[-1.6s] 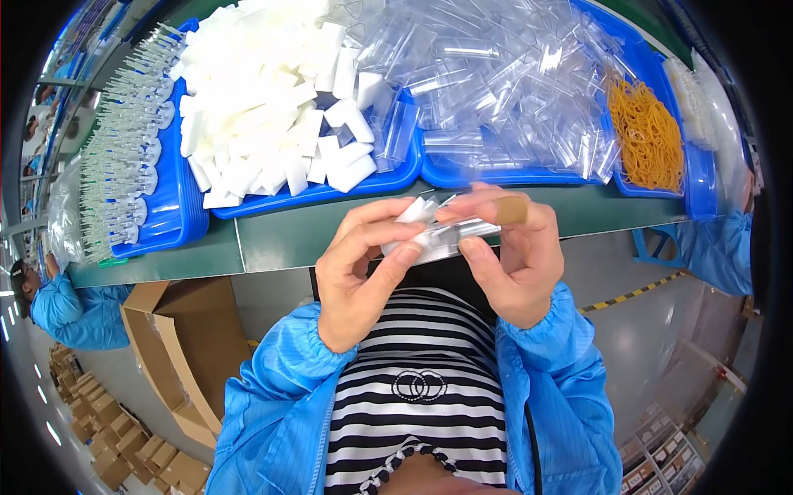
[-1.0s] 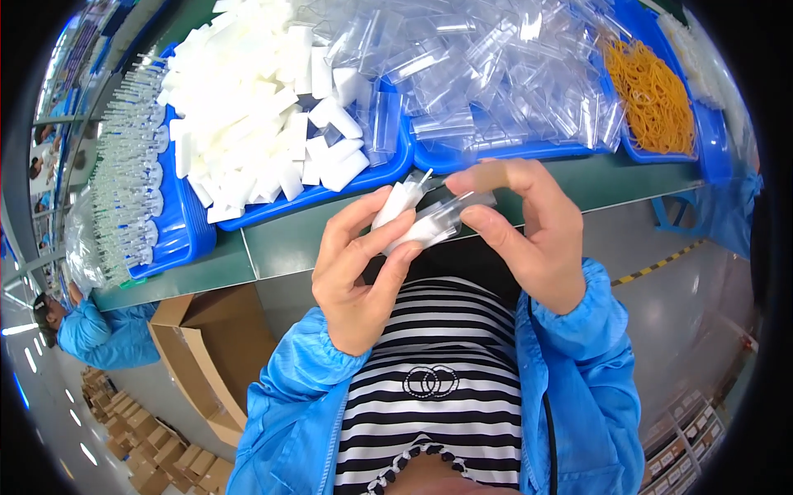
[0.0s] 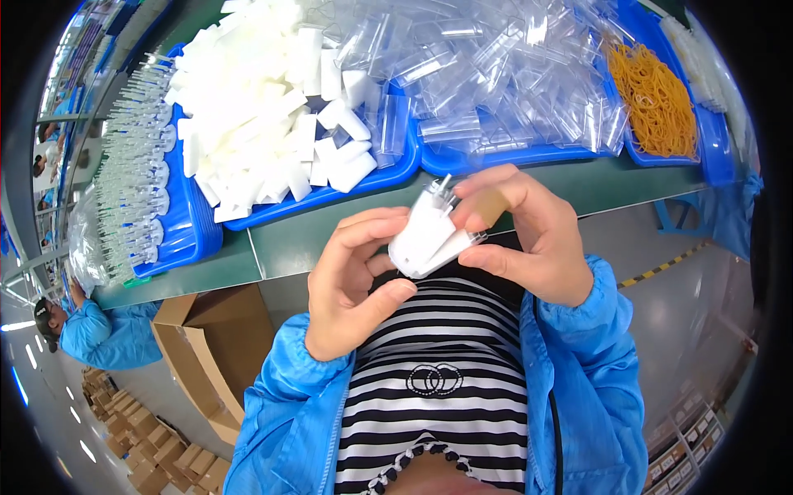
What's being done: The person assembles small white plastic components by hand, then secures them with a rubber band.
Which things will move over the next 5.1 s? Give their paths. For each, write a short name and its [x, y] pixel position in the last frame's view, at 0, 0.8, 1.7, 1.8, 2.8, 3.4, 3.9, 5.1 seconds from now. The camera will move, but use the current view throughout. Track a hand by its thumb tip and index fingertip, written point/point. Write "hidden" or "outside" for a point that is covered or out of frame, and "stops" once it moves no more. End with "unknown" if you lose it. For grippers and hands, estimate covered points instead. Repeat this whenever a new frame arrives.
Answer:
white plastic component assembly: [429, 235] [393, 231] [392, 228] [394, 227] [405, 232] [427, 248] [421, 255] [440, 263]
clear plastic sleeve: hidden hidden [433, 206] [439, 209] [442, 236] [440, 259] hidden hidden
left hand: [412, 280]/[394, 223] [397, 264]/[389, 227] [397, 257]/[392, 221] [398, 257]/[394, 222] [411, 256]/[405, 223] [418, 293]/[404, 258] [394, 260]/[402, 209] [477, 296]/[475, 248]
right hand: [462, 259]/[466, 222] [430, 168]/[406, 146] [427, 225]/[431, 161] [430, 226]/[441, 168] [447, 226]/[460, 198] [444, 254]/[457, 223] [437, 289]/[426, 217] [476, 294]/[481, 224]

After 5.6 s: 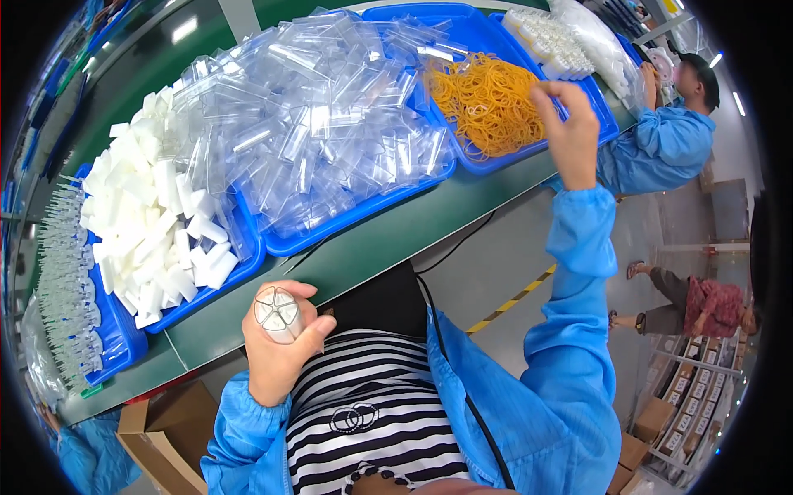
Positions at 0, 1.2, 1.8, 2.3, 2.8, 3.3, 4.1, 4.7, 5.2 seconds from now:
white plastic component assembly: [278, 313] [269, 329] [260, 327] [280, 324] [238, 326] [336, 338] [284, 355] [310, 334] [316, 345]
yellow rubber band: hidden hidden [377, 316] [321, 310] [309, 354] [332, 353] [284, 359] [293, 343] [315, 341]
left hand: [332, 318]/[309, 292] [314, 329]/[300, 326] [311, 328]/[290, 321] [324, 331]/[306, 322] [299, 359]/[280, 339] [349, 343]/[298, 259] [318, 362]/[285, 316] [339, 328]/[283, 264] [331, 382]/[288, 314]
right hand: [537, 93]/[542, 88] [529, 51]/[533, 50] [338, 332]/[334, 325] [312, 352]/[287, 306] [420, 410]/[364, 372] [351, 409]/[337, 258] [397, 349]/[337, 246] [324, 358]/[296, 315] [339, 374]/[305, 302]

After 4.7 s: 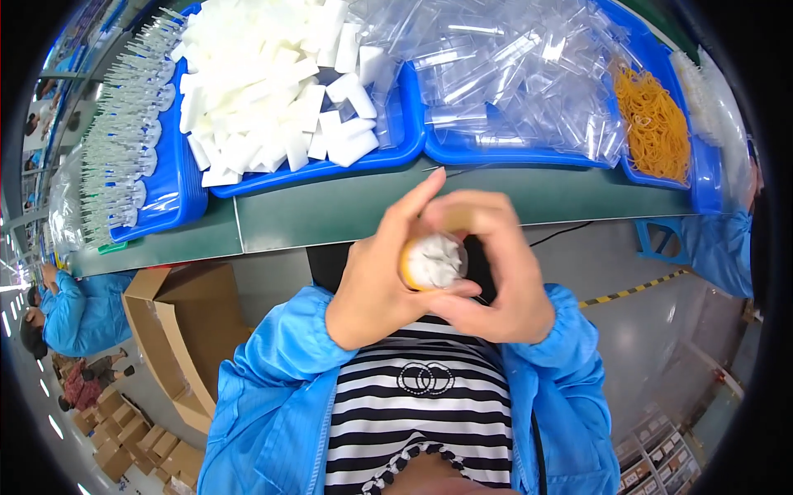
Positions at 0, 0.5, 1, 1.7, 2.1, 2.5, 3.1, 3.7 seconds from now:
white plastic component assembly: [434, 261] [431, 275] [431, 261] [449, 252] [446, 260] [438, 249] [442, 268] [465, 253]
yellow rubber band: [408, 264] [431, 271] [431, 248] [450, 242] [444, 252] [438, 237] [441, 260] [451, 252]
left hand: [459, 265]/[433, 171] [422, 322]/[414, 228] [415, 319]/[398, 210] [431, 307]/[415, 203] [426, 295]/[423, 218] [420, 301]/[395, 201] [424, 307]/[407, 219] [443, 291]/[436, 224]
right hand: [436, 293]/[438, 234] [437, 317]/[446, 223] [440, 306]/[454, 218] [463, 287]/[472, 206] [458, 293]/[466, 212] [455, 296]/[482, 196] [459, 303]/[465, 225] [463, 286]/[474, 211]

